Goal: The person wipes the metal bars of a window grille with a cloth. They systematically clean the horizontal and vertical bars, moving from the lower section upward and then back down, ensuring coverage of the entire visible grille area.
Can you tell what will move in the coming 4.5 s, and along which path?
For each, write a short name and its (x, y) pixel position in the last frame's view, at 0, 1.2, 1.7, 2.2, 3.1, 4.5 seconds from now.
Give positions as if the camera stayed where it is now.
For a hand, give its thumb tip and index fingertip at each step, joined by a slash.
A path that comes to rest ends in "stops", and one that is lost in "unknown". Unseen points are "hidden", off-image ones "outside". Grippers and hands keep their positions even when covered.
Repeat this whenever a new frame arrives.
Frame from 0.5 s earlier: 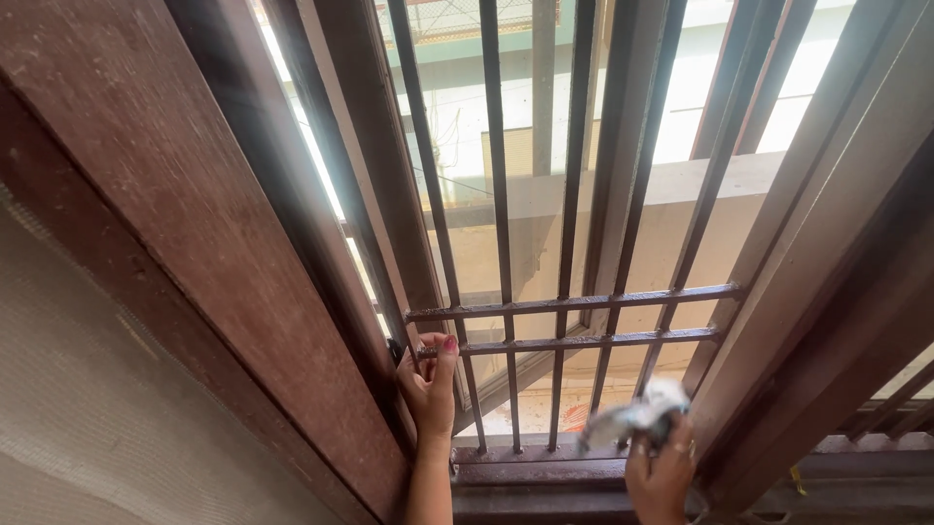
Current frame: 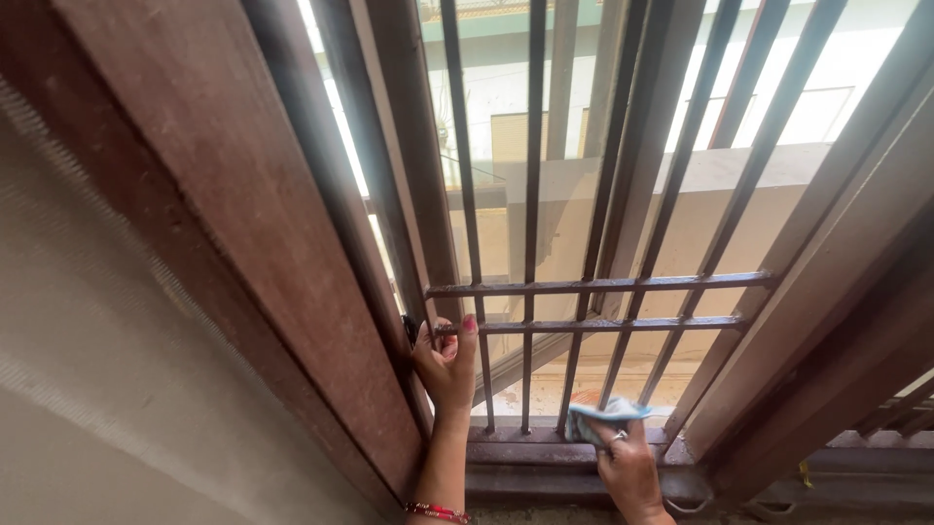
blue and white cloth: (606, 417) (542, 372) (510, 337) (498, 415) (637, 449) (520, 373)
left hand: (470, 316)/(461, 341) (450, 318)/(464, 326) (447, 315)/(464, 310) (453, 315)/(469, 323) (447, 314)/(462, 338) (452, 317)/(455, 304)
right hand: (602, 445)/(587, 413) (536, 398)/(519, 378) (510, 383)/(486, 357) (494, 467)/(473, 437) (635, 487)/(638, 454) (530, 418)/(519, 385)

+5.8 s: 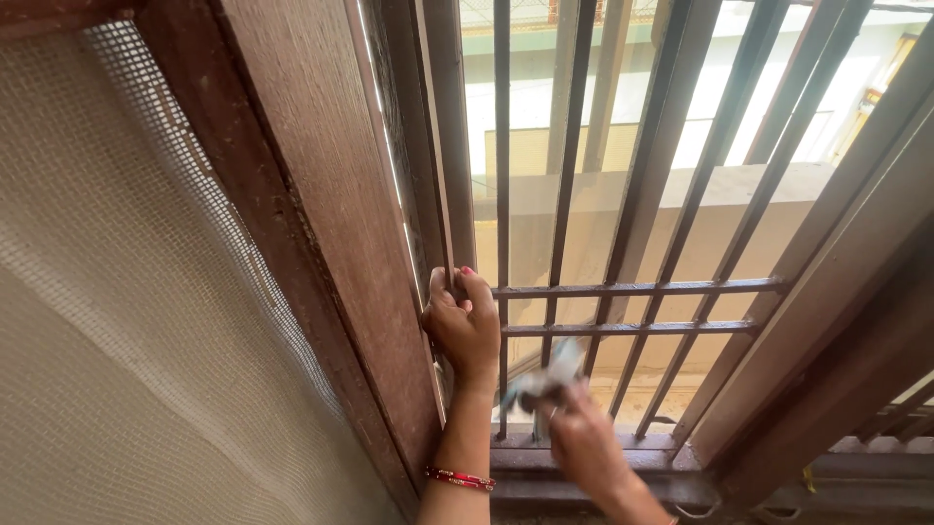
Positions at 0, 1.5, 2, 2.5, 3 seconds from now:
blue and white cloth: (547, 378) (606, 361) (593, 434) (668, 382) (764, 334)
right hand: (552, 421)/(525, 401) (651, 415)/(627, 371) (616, 455)/(604, 438) (659, 406)/(663, 389) (765, 384)/(755, 337)

